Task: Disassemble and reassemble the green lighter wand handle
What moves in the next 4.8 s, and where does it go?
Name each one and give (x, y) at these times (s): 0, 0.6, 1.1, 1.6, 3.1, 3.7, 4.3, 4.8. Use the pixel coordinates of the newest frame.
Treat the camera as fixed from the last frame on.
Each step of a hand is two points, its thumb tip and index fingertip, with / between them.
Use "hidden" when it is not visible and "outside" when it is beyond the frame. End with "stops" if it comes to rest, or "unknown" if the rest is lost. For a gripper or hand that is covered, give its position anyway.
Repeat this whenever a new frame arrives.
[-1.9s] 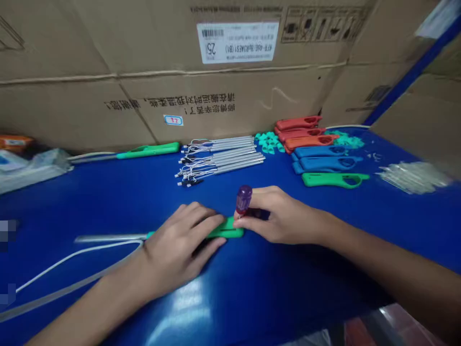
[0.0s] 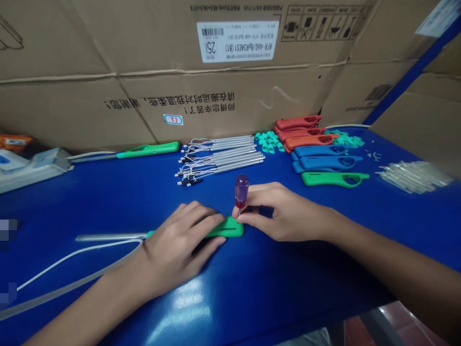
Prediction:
purple-handled screwdriver: (241, 195) (241, 199) (242, 201) (247, 201) (260, 200) (252, 194) (244, 194) (246, 194)
right hand: (239, 218)/(235, 223) (234, 221)/(239, 224) (231, 221)/(240, 221) (230, 214)/(244, 230) (242, 222)/(240, 228) (243, 217)/(237, 229) (239, 218)/(236, 227) (237, 220)/(236, 226)

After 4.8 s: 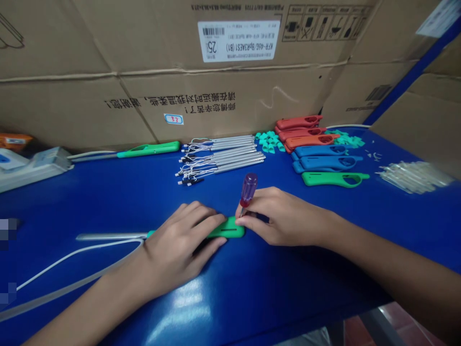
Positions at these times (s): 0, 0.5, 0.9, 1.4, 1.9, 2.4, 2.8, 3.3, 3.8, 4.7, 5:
purple-handled screwdriver: (247, 194) (239, 203) (249, 206) (247, 189) (277, 198) (276, 178) (266, 171) (262, 174) (252, 185) (244, 200) (246, 198)
right hand: (239, 220)/(237, 226) (233, 222)/(242, 229) (233, 214)/(248, 231) (225, 213)/(242, 226) (234, 222)/(241, 222) (239, 172)/(260, 203) (251, 178)/(243, 176) (241, 190)/(250, 190) (239, 204)/(236, 163) (252, 210)/(227, 187) (257, 206)/(231, 185)

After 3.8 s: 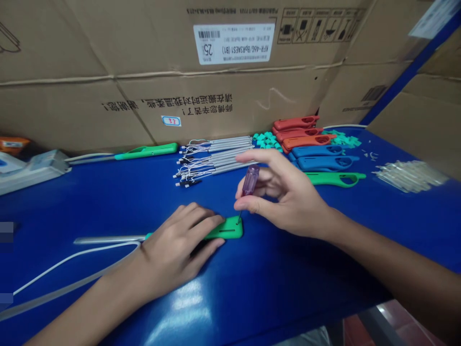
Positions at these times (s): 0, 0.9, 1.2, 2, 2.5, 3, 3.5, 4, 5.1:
purple-handled screwdriver: (249, 186) (240, 201) (241, 200) (240, 201) (239, 201) (267, 167) (258, 178) (248, 182) (244, 198)
green lighter with metal wand: (219, 229) (219, 229) (219, 230) (219, 229) (218, 230) (212, 228) (196, 208) (194, 206) (145, 142)
left hand: (219, 238)/(227, 224) (218, 239)/(227, 224) (219, 238)/(227, 224) (218, 239)/(226, 224) (218, 239)/(227, 226) (214, 243)/(221, 217) (187, 211)/(200, 203) (191, 206)/(198, 198) (155, 148)/(154, 136)
right hand: (236, 205)/(232, 164) (247, 211)/(223, 189) (253, 207)/(226, 188) (240, 213)/(224, 184) (236, 214)/(224, 186) (259, 177)/(263, 126) (252, 184)/(240, 154) (246, 193)/(231, 158) (247, 201)/(245, 204)

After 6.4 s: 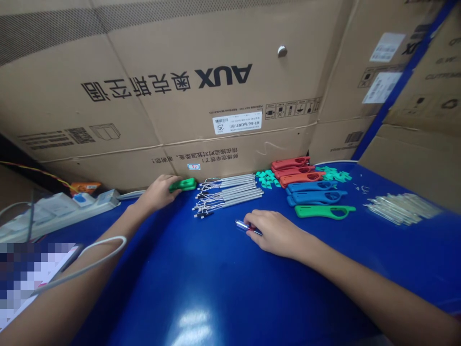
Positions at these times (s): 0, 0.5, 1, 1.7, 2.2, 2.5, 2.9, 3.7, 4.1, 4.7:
purple-handled screwdriver: (249, 228) (254, 215) (334, 178) (300, 200) (274, 226) (266, 245) (261, 242) (269, 221) (264, 220) (263, 224)
green handle shell half with slot: (323, 210) (323, 210) (323, 210) (268, 220) (252, 240) (243, 259) (238, 269) (216, 256) (210, 249) (211, 249)
green handle shell half: (323, 214) (323, 214) (323, 214) (268, 224) (251, 244) (242, 262) (237, 274) (216, 261) (210, 253) (211, 254)
right hand: (250, 232)/(249, 232) (260, 219)/(253, 218) (321, 167)/(336, 185) (278, 210)/(291, 217) (256, 234)/(266, 245) (244, 266)/(259, 271) (240, 260)/(250, 265) (249, 214)/(261, 229) (250, 207)/(258, 226) (244, 214)/(254, 234)

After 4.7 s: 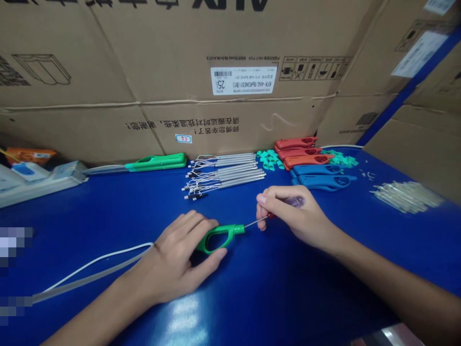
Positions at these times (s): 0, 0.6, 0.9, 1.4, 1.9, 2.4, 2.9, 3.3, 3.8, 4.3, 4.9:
purple-handled screwdriver: (277, 210) (278, 212) (276, 213) (279, 211) (285, 207) (281, 204) (281, 207) (282, 207) (284, 206) (286, 203) (289, 203)
green handle shell half with slot: (205, 237) (206, 239) (207, 238) (175, 214) (179, 207) (236, 262) (235, 242) (232, 236) (235, 238) (236, 240) (237, 242)
green handle shell half: (205, 242) (206, 245) (208, 246) (209, 242) (220, 234) (239, 226) (239, 226) (226, 215) (226, 218) stops
left hand: (221, 248)/(221, 234) (221, 252)/(222, 236) (220, 249)/(224, 235) (166, 197)/(188, 198) (161, 180)/(183, 186) (226, 291)/(228, 254) (224, 265)/(229, 262) (219, 248)/(225, 233) (220, 252)/(222, 234) (221, 253)/(223, 238) (221, 253)/(225, 238)
right hand: (252, 197)/(264, 221) (250, 204)/(262, 228) (249, 206)/(262, 229) (253, 204)/(267, 228) (260, 199)/(279, 220) (262, 194)/(281, 212) (261, 196)/(281, 214) (260, 198)/(274, 218) (259, 196)/(273, 218) stops

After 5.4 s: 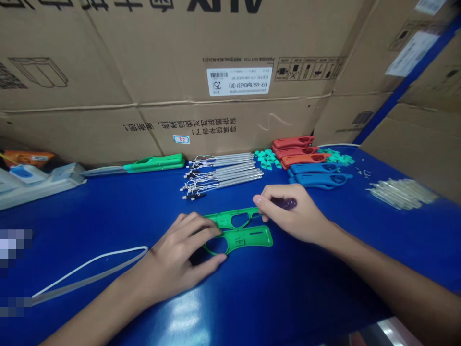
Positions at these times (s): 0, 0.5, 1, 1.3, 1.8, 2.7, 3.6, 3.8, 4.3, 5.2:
purple-handled screwdriver: (280, 204) (285, 199) (281, 193) (278, 197) (288, 191) outside (337, 155) (363, 155) (330, 180) (245, 242)
green handle shell half with slot: (235, 239) (236, 240) (236, 240) (237, 240) (237, 239) (237, 239) (234, 240) (236, 238) (236, 237) (224, 246)
left hand: (221, 253)/(223, 236) (220, 253)/(224, 236) (221, 252)/(224, 235) (222, 251)/(225, 235) (221, 252)/(225, 236) (224, 252)/(225, 236) (221, 253)/(224, 236) (222, 253)/(225, 235) (221, 252)/(225, 234) (219, 244)/(226, 230)
right hand: (256, 197)/(268, 219) (259, 190)/(270, 211) (258, 185)/(268, 205) (253, 192)/(264, 213) (264, 181)/(271, 204) (415, 130)/(418, 170) (318, 154)/(319, 151) (348, 150)/(350, 143) unknown

